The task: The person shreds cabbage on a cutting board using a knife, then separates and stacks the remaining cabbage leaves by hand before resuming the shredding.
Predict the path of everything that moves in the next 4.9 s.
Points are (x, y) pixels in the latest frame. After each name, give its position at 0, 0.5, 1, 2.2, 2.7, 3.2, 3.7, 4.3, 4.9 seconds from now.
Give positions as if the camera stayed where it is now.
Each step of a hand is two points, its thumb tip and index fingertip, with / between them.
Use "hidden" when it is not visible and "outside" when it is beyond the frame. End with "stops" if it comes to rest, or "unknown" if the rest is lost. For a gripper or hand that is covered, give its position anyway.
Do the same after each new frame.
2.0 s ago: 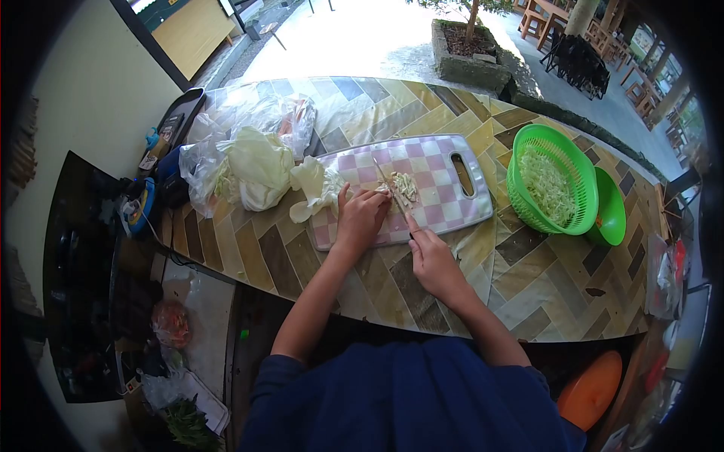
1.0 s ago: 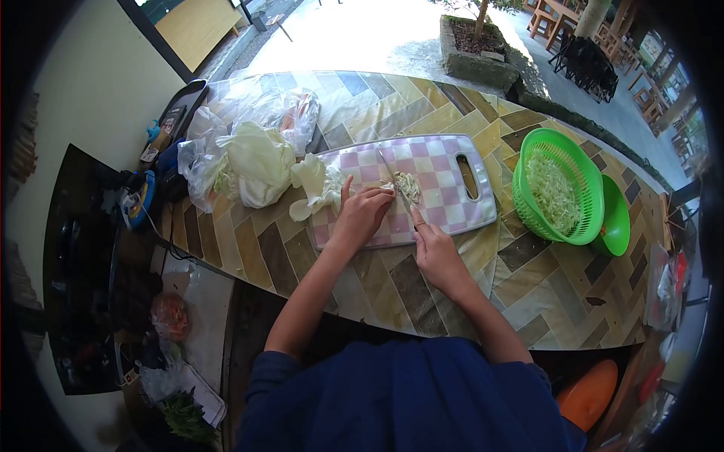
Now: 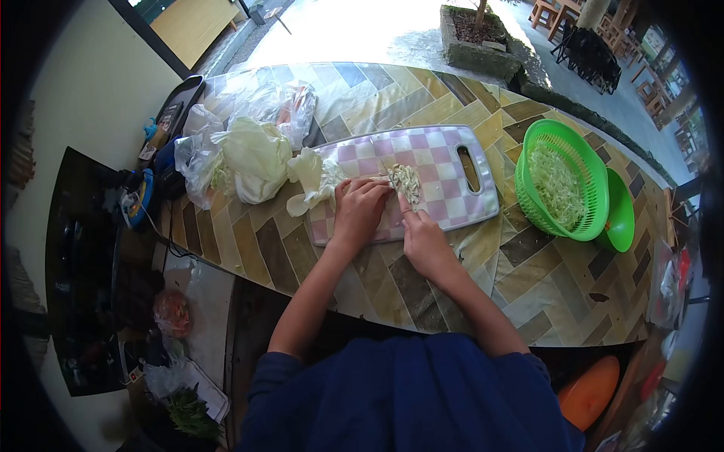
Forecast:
kitchen knife with wooden handle: (399, 194) (403, 208) (400, 204) (401, 209) (396, 197) (407, 216) (397, 228) (396, 224) (394, 210)
right hand: (406, 227)/(402, 195) (411, 236)/(409, 202) (410, 244)/(404, 209) (406, 240)/(405, 206) (399, 231)/(398, 198) (415, 242)/(418, 208) (403, 260)/(407, 222) (396, 265)/(401, 226) (399, 249)/(400, 212)

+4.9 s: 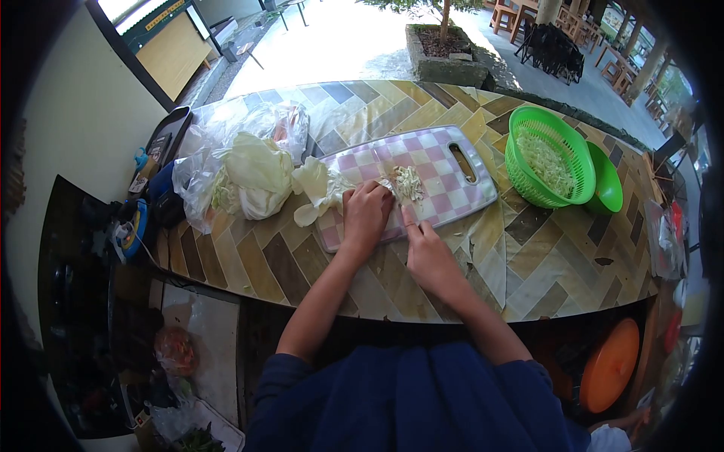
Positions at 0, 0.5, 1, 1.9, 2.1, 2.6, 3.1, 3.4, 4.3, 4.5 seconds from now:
kitchen knife with wooden handle: (403, 206) (405, 211) (404, 213) (403, 214) (405, 213) (398, 201) (419, 209) (409, 212) stops
left hand: (393, 197)/(387, 194) (389, 196)/(389, 196) (390, 196)/(388, 194) (389, 202)/(389, 198) (389, 203)/(388, 198) (389, 204)/(389, 196) (388, 194)/(386, 188) (386, 191)/(385, 190) (397, 213)/(390, 195) (397, 214)/(390, 194)
right hand: (413, 242)/(408, 207) (415, 243)/(413, 207) (413, 252)/(408, 214) (413, 247)/(412, 211) (410, 251)/(410, 214) (408, 241)/(403, 202) (429, 236)/(424, 202) (420, 248)/(414, 211) stops

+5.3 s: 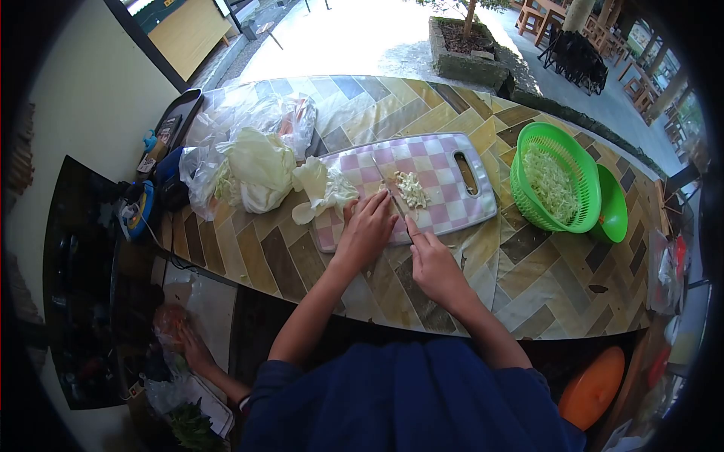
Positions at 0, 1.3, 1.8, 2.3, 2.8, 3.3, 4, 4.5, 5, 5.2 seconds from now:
kitchen knife with wooden handle: (402, 215) (421, 208) (411, 214) (412, 207) (414, 215) (410, 203) (413, 221) (409, 216) stops
left hand: (394, 218)/(387, 196) (390, 195)/(394, 193) (395, 196)/(395, 195) (392, 197)/(395, 194) (390, 198)/(395, 194) (392, 206)/(396, 197) stops
right hand: (414, 250)/(410, 215) (431, 247)/(430, 212) (418, 258)/(417, 219) (419, 246)/(418, 209) (420, 256)/(419, 219) (415, 242)/(412, 205) (417, 261)/(417, 222) (413, 257)/(413, 219) (416, 247)/(418, 212) (414, 254)/(414, 218)

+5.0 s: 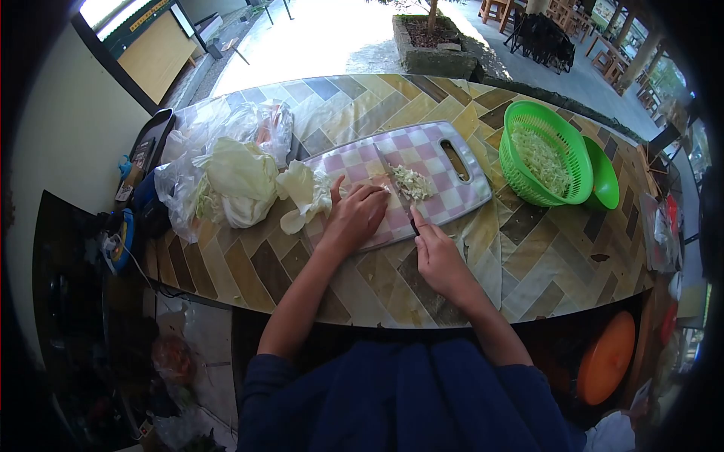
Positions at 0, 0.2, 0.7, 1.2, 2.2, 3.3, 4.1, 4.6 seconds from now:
kitchen knife with wooden handle: (407, 211) (404, 212) (398, 207) (436, 206) (440, 207) (458, 190) stops
folded piece of cabbage: (385, 190) (385, 189) (385, 189) (401, 179) hidden hidden hidden hidden
pale cabbage leaf with thick rib: (300, 218) (300, 218) (300, 218) (300, 218) (300, 218) (300, 218) (300, 218) (305, 173)
left hand: (384, 206)/(387, 197) (383, 206)/(386, 199) (384, 206)/(386, 200) (394, 179)/(400, 172) (387, 191)/(381, 166) (421, 207)/(415, 175) (342, 186)/(342, 164) (311, 180)/(305, 155)
right hand: (417, 241)/(414, 204) (416, 249)/(412, 211) (413, 248)/(405, 209) (446, 232)/(444, 196) (461, 237)/(448, 204) (470, 219)/(469, 195) (347, 230)/(347, 202) (364, 176)/(358, 174)

